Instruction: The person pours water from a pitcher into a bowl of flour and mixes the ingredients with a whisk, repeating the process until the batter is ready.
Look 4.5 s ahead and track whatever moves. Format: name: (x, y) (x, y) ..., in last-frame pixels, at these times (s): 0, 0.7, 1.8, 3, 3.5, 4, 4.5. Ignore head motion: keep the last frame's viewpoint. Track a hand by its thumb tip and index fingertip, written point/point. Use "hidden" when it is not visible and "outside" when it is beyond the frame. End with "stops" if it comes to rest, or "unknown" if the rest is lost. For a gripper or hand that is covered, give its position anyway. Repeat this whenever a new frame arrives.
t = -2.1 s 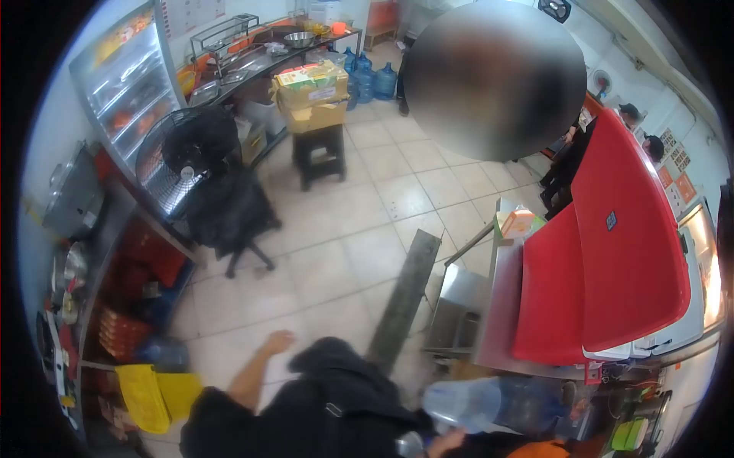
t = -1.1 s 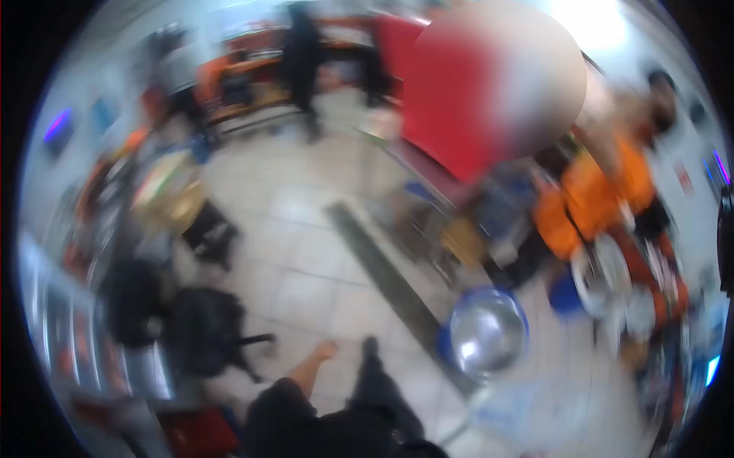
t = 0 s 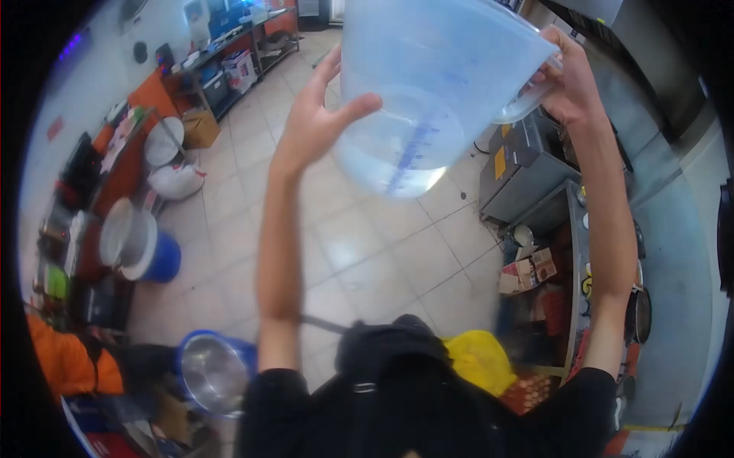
clear plastic measuring pitcher: (427, 86) (481, 21) (472, 13) (432, 20) (433, 22) (435, 24) (439, 25)
left hand: (377, 101)/(344, 50) (466, 7)/outside (387, 38)/(381, 40) (441, 115)/(441, 124) stops
right hand: (538, 35)/(548, 51) outside (495, 2)/(495, 5) (432, 2)/(436, 6) (427, 5)/(431, 7) (427, 7)/(434, 9) (429, 9)/(435, 12)

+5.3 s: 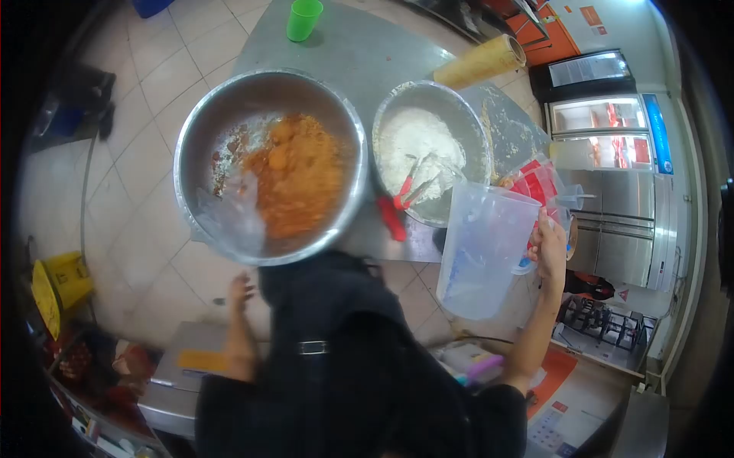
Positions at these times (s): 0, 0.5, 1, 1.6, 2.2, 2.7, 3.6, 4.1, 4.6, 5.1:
clear plastic measuring pitcher: (485, 248) (521, 228) (568, 208) (565, 200) (516, 234) (515, 237) (549, 198) (562, 193) (572, 200) (571, 204)
left hand: (243, 271)/(243, 270) (242, 271)/(241, 271) (242, 261)/(241, 261) (246, 266)/(245, 267) (247, 275)/(248, 275) (247, 269)/(247, 270) (240, 264)/(241, 263) (241, 259)/(240, 258) (242, 257)/(243, 254) (247, 258)/(248, 255)
right hand: (545, 206)/(540, 228) (585, 249)/(578, 255) (621, 270)/(614, 264) (627, 247)/(619, 243) (566, 197)/(565, 211) (565, 190)/(566, 213) (601, 239)/(593, 243) (610, 247)/(599, 257) (619, 257)/(606, 259) (611, 258)/(598, 266)

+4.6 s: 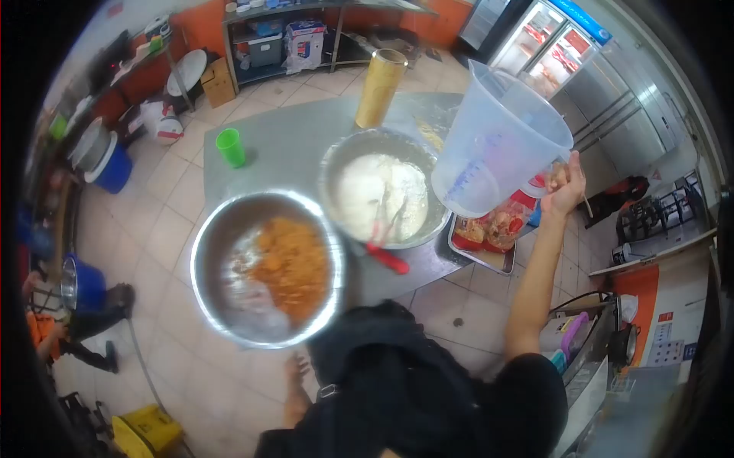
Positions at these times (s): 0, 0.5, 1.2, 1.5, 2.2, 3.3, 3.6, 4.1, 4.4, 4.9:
clear plastic measuring pitcher: (497, 142) (502, 145) (506, 145) (486, 166) (483, 206) (483, 215) (483, 214) (433, 120) (335, 75) (277, 105)
left hand: (293, 350)/(294, 348) (298, 350)/(299, 348) (298, 347)/(301, 347) (302, 346)/(303, 346) (304, 346)/(307, 348) (304, 350)/(307, 350) (302, 349)/(308, 351) (301, 349)/(306, 348) (307, 355)/(311, 353) (339, 376)/(339, 375)
right hand: (578, 151)/(569, 163) (574, 158)/(569, 175) (574, 157)/(568, 176) (538, 141)/(539, 155) (495, 146)/(509, 161) (494, 158)/(509, 175) (508, 159)/(518, 177) (510, 101)/(508, 118) (403, 56)/(398, 63) (303, 87)/(304, 91)

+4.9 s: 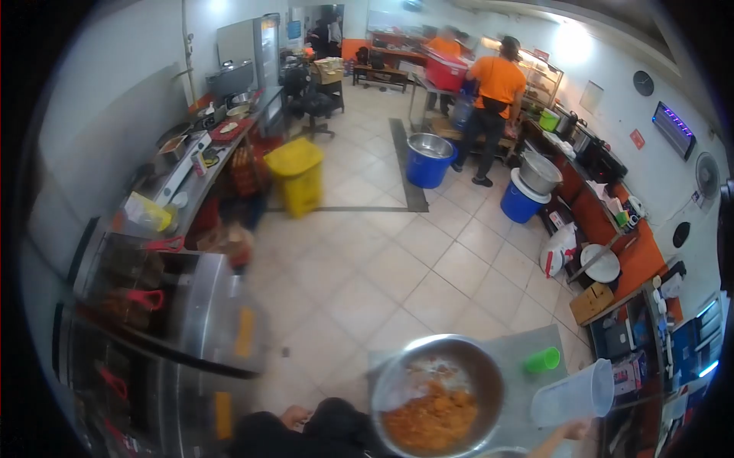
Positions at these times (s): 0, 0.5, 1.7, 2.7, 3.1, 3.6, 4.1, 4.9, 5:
left hand: (310, 410)/(310, 409) (323, 405)/(322, 408) (319, 433)/(319, 433) (329, 445)/(328, 442) outside outside outside stops
right hand: (585, 414)/(581, 414) (526, 444)/(533, 447) outside outside outside outside outside outside outside

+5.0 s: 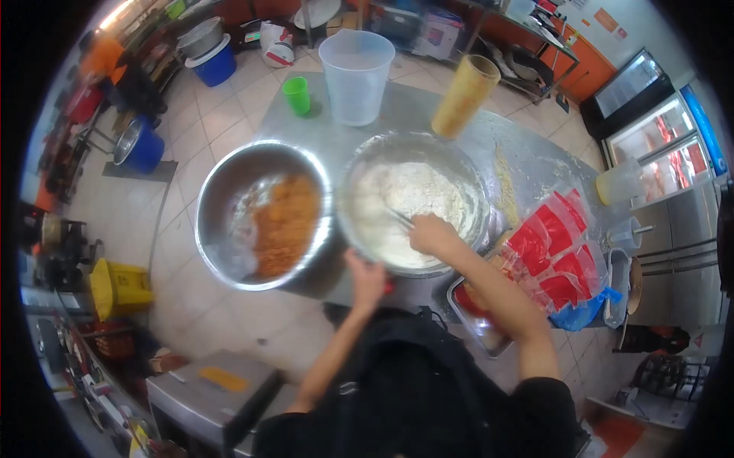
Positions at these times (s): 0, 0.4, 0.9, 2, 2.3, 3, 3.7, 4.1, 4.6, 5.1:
red-handled metal tongs: (401, 219) (468, 230) (395, 230) (458, 244) (425, 207) (446, 228) (395, 228) (470, 237) (400, 223) (480, 209)
left hand: (379, 260)/(359, 243) (379, 257)/(361, 242) (372, 254)/(354, 238) (369, 252)/(353, 233) (367, 251)/(351, 234) (365, 252)/(349, 234) (367, 251)/(350, 233) stops
right hand: (421, 231)/(423, 229) (483, 240)/(487, 237) (413, 238)/(416, 237) (472, 255)/(474, 251) (440, 223)/(444, 221) (460, 240)/(466, 230) (407, 241)/(412, 235) (476, 247)/(484, 243) (415, 231)/(420, 230) (491, 214)/(496, 210)

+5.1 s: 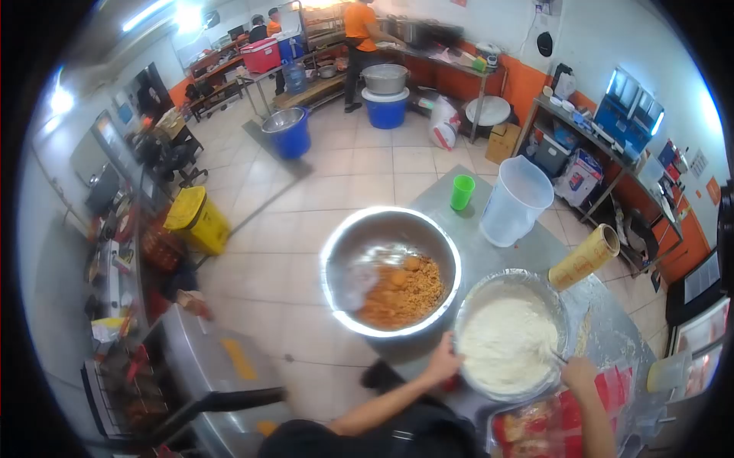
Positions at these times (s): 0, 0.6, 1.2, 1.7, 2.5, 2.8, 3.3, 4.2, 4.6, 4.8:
red-handled metal tongs: (556, 358) (496, 391) (503, 325) hidden hidden (535, 304) (543, 325) (556, 359) (483, 356) hidden
right hand: (562, 365)/(567, 364) (512, 392)/(516, 389) (510, 334)/(515, 330) (553, 380)/(556, 378) (561, 384)/(563, 377) (547, 314)/(548, 318) (541, 392)/(545, 392) (568, 362)/(573, 361) (495, 373)/(497, 373) (543, 396)/(547, 396)

